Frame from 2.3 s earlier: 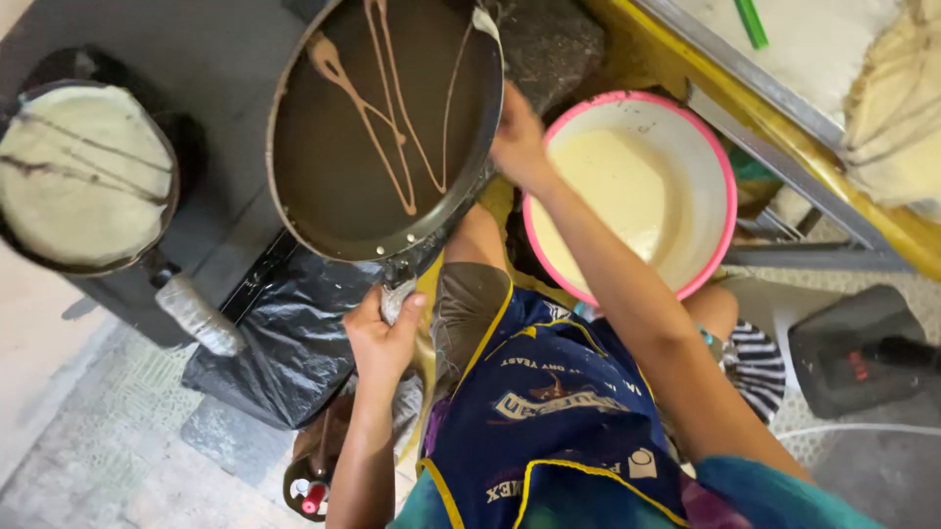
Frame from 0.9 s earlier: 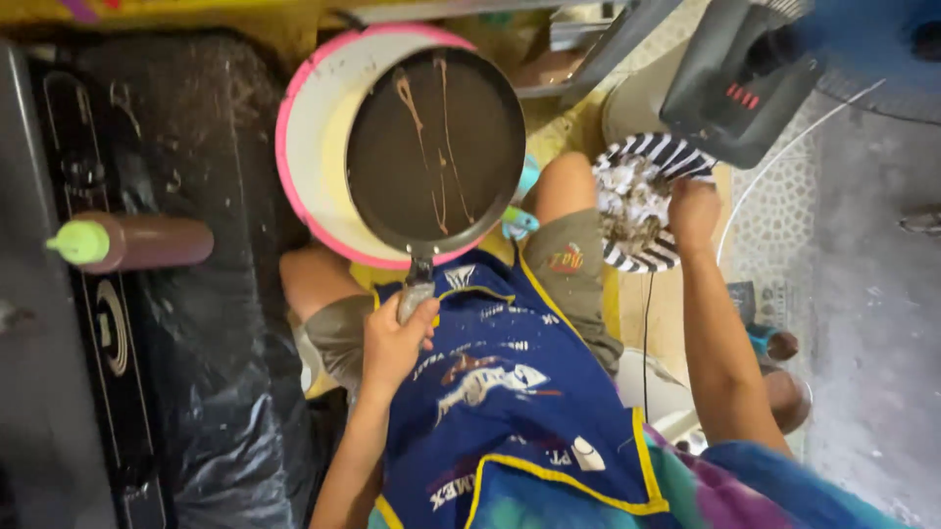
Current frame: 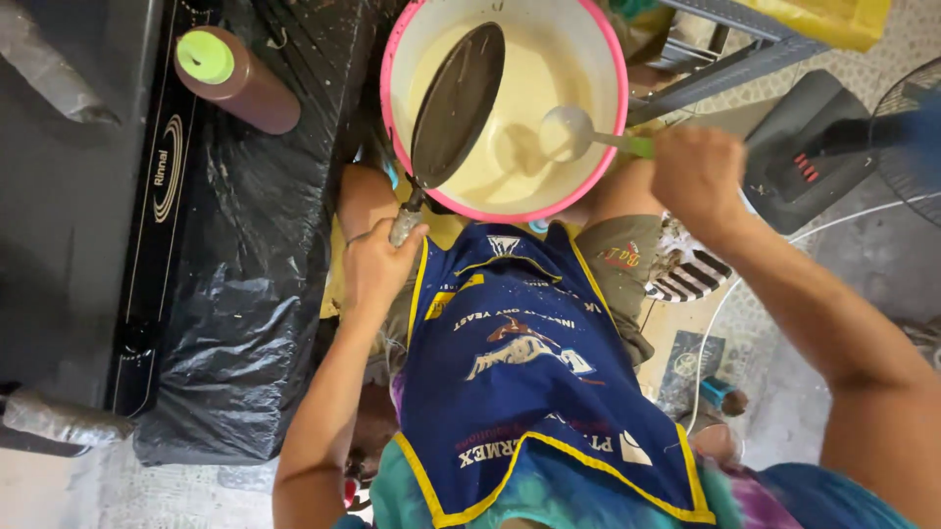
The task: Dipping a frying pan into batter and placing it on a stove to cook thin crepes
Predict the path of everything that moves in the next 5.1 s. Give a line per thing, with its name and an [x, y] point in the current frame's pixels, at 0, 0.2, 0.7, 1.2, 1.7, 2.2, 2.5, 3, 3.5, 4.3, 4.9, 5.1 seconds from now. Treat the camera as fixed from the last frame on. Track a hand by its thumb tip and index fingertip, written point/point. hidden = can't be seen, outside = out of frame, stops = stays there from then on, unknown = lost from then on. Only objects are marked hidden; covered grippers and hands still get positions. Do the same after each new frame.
black frying pan with wrapped handle: [457, 106] [460, 103] [443, 66] [448, 66] [514, 110] [546, 105] [550, 105] [477, 101] [506, 109] [432, 121] outside outside
ladle with green handle: [606, 140] [622, 148] [568, 104] [566, 90] [585, 114] [635, 108] [632, 96] [628, 123] [568, 185] [588, 192] stops
left hand: [422, 228]/[395, 239] [413, 210]/[382, 216] [426, 166]/[426, 195] [454, 201]/[466, 219] [479, 173]/[482, 205] [490, 224]/[483, 239] [495, 228]/[491, 243] [440, 221]/[409, 228] [428, 204]/[400, 196] [350, 231]/[361, 242] [89, 360]/[130, 346] [18, 377]/[76, 357]
right hand: [674, 161]/[672, 161] [703, 171]/[697, 154] [655, 167]/[640, 127] [659, 160]/[644, 123] [646, 188]/[651, 148] [687, 198]/[701, 159] [687, 189]/[699, 149] [673, 192]/[685, 164] [585, 207]/[597, 199] [134, 390]/[142, 335] outside [254, 278]/[196, 229]

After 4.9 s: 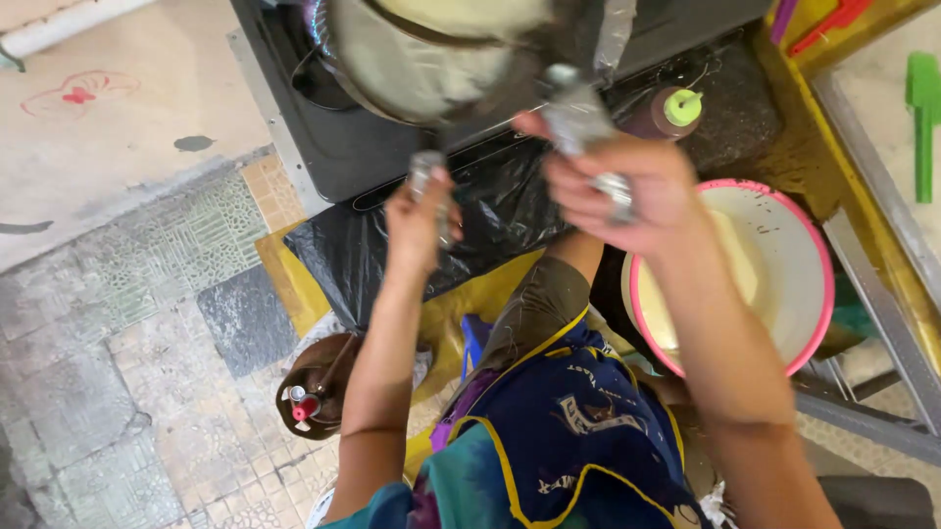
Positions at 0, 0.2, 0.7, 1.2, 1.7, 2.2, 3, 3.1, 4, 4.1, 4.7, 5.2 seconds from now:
black frying pan with wrapped handle: [423, 51] [368, 30] [462, 56] stops
black frying pan with wrapped handle: [463, 12] [658, 47] outside [927, 234] [766, 147] [623, 70] [702, 264] [729, 286] [593, 131] [532, 98] [702, 243] [724, 272]
ladle with green handle: [730, 397] [730, 397] [730, 397] [730, 397] [730, 397] [730, 397] [730, 397] [730, 397] [730, 397] [729, 395] [722, 380] [832, 397]
chocolate squeeze bottle with green cap: [665, 115] [665, 115] [665, 115] [665, 115] [665, 115] [710, 192] [799, 341] [807, 330] [801, 192] [720, 147] [662, 127] [662, 127]
left hand: [439, 170]/[447, 185] [394, 136]/[412, 157] [421, 221]/[452, 220] [546, 261]/[581, 293] [669, 295]/[669, 306] [649, 297]/[638, 260] [627, 332]/[609, 337] [650, 345]/[628, 349] [584, 296]/[571, 278] [559, 281]/[541, 272] [629, 314]/[590, 309] [658, 294]/[634, 274]
right hand: [579, 156]/[551, 139] [735, 256]/[681, 194] outside outside outside [686, 241]/[641, 236] [749, 348]/[782, 312] [772, 348]/[814, 316] [763, 200]/[820, 167] [676, 161]/[735, 128] [748, 394]/[757, 401] [878, 453]/[881, 453]

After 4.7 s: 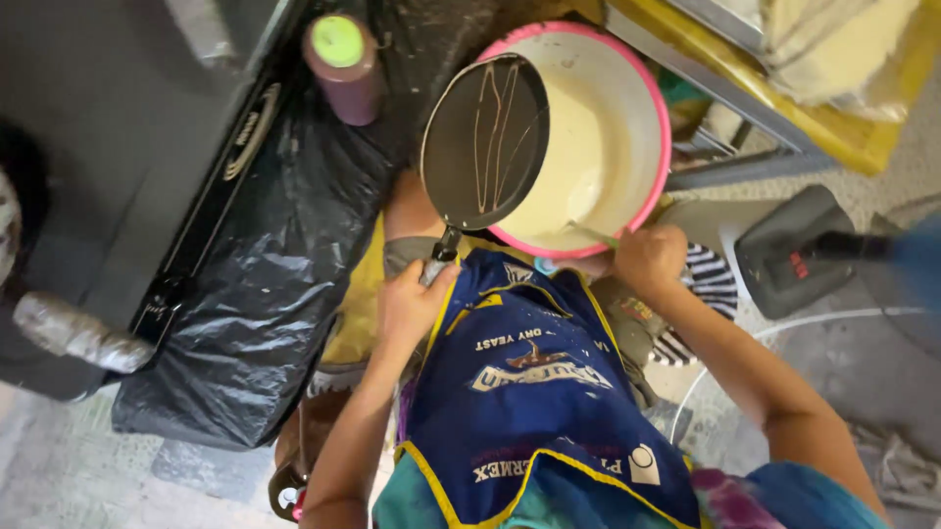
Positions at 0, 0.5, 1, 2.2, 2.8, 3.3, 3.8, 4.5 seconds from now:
black frying pan with wrapped handle: [485, 141] [556, 145] [579, 120] [625, 143] [663, 140] [582, 121] [625, 145] [611, 151]
ladle with green handle: [600, 237] [686, 200] [660, 169] [675, 155] [710, 145] [691, 177] [717, 143] [621, 228]
left hand: [457, 268]/[424, 286] [475, 225]/[446, 218] [504, 192]/[486, 213] [555, 211]/[533, 231] [557, 245]/[543, 257] [507, 220]/[479, 236] [533, 235]/[517, 249] [483, 226]/[471, 202]
right hand: [625, 236]/[637, 235] [739, 227]/[743, 224] [713, 225]/[716, 191] [698, 227]/[716, 189] [724, 228]/[747, 190] [706, 245]/[726, 221] [732, 226]/[733, 197] [631, 261]/[633, 250]

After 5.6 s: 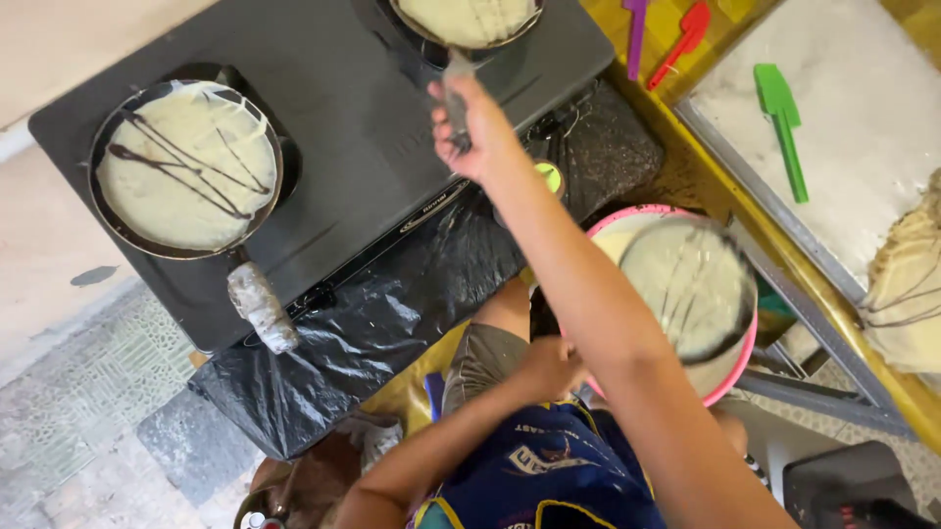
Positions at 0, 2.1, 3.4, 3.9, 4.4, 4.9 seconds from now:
black frying pan with wrapped handle: [684, 289] outside hidden hidden hidden hidden
black frying pan with wrapped handle: [465, 9] outside [701, 349] [691, 302] [509, 210] [687, 303]
ladle with green handle: hidden [702, 431] [702, 431] [702, 431] [702, 431] [683, 403]
chocolate squeeze bottle with green cap: [544, 182] [544, 182] [755, 396] [768, 393] [645, 277] [545, 182]
left hand: [590, 355]/[573, 383] [646, 318]/[633, 275] [597, 410]/[577, 420] [571, 392]/[555, 403] [472, 358]/[456, 357] [550, 369]/[518, 372]
right hand: [447, 77]/[426, 92] [850, 260]/[814, 286] [714, 410]/[737, 354] [724, 387]/[760, 350] [526, 211]/[563, 172] [697, 423]/[690, 428]

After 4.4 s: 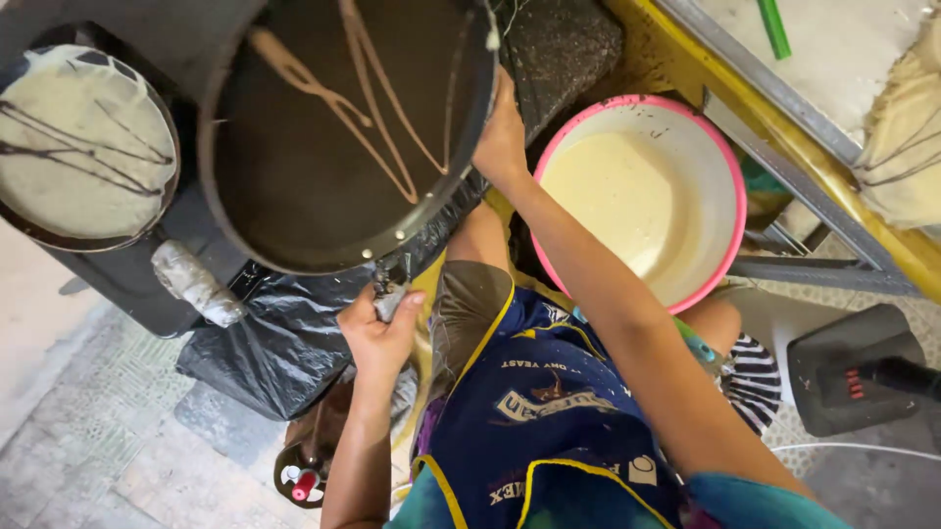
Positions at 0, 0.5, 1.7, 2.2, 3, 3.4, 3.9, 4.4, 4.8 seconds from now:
black frying pan with wrapped handle: [348, 110] [576, 176] [601, 149] [603, 152] [648, 214] [656, 215] [622, 192] [634, 217] [662, 210]
ladle with green handle: [691, 338] [662, 299] [748, 243] [740, 249] [763, 250] [750, 253] [714, 286] [659, 299] [659, 308]
chocolate squeeze bottle with green cap: [589, 172] [471, 90] stops
left hand: [421, 292]/[406, 294] [517, 290]/[486, 299] [563, 224]/[547, 250] [575, 268]/[571, 287] [586, 294]/[570, 305] [591, 300]/[576, 313] [555, 273]/[519, 263] [552, 263]/[536, 243] [551, 261]/[532, 265]
right hand: [455, 125]/[487, 70] [685, 317]/[678, 324] [761, 300]/[778, 272] [758, 309]/[774, 282] [754, 311]/[782, 293] [743, 315]/[774, 296] [722, 329]/[738, 318] [676, 327]/[676, 317] [672, 324]/[689, 328]

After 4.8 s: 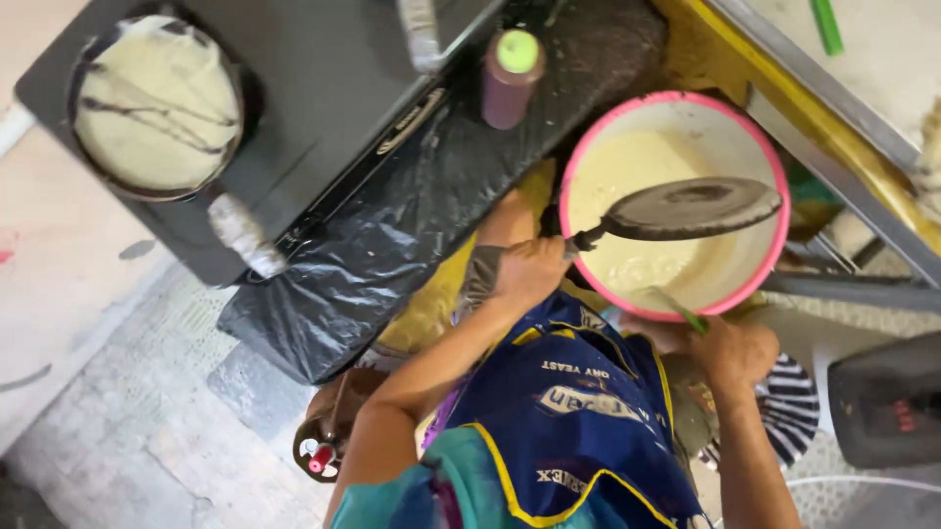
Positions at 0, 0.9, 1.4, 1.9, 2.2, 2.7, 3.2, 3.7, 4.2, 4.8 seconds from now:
black frying pan with wrapped handle: [157, 107] [161, 91] outside [909, 133] [808, 103] [665, 59] [546, 23] [348, 163] [621, 225] [665, 236]
black frying pan with wrapped handle: [691, 209] [633, 132] [180, 101] [169, 138] stops
ladle with green handle: [682, 310] [696, 323] [696, 323] [696, 323] [696, 323] [696, 323] [696, 323] [696, 323] [696, 323] hidden
chocolate squeeze bottle with green cap: [510, 78] [510, 78] [510, 78] [510, 78] [510, 78] [510, 78] [511, 78] [512, 79] [705, 290] [768, 367]
left hand: [575, 250]/[556, 252] [462, 236]/[463, 243] [236, 216]/[268, 229] [349, 295]/[364, 298] [466, 280]/[488, 301] [508, 276]/[520, 296] [652, 265]/[626, 205] [425, 312]/[414, 317] [558, 315]/[543, 327] [587, 318]/[573, 331]
right hand: [695, 326]/[713, 332] [178, 203]/[195, 210] [530, 207]/[466, 162] [877, 294]/[847, 253] outside outside [669, 204]/[621, 228] [482, 106]/[546, 35] [650, 293]/[685, 251] [697, 337]/[744, 307]

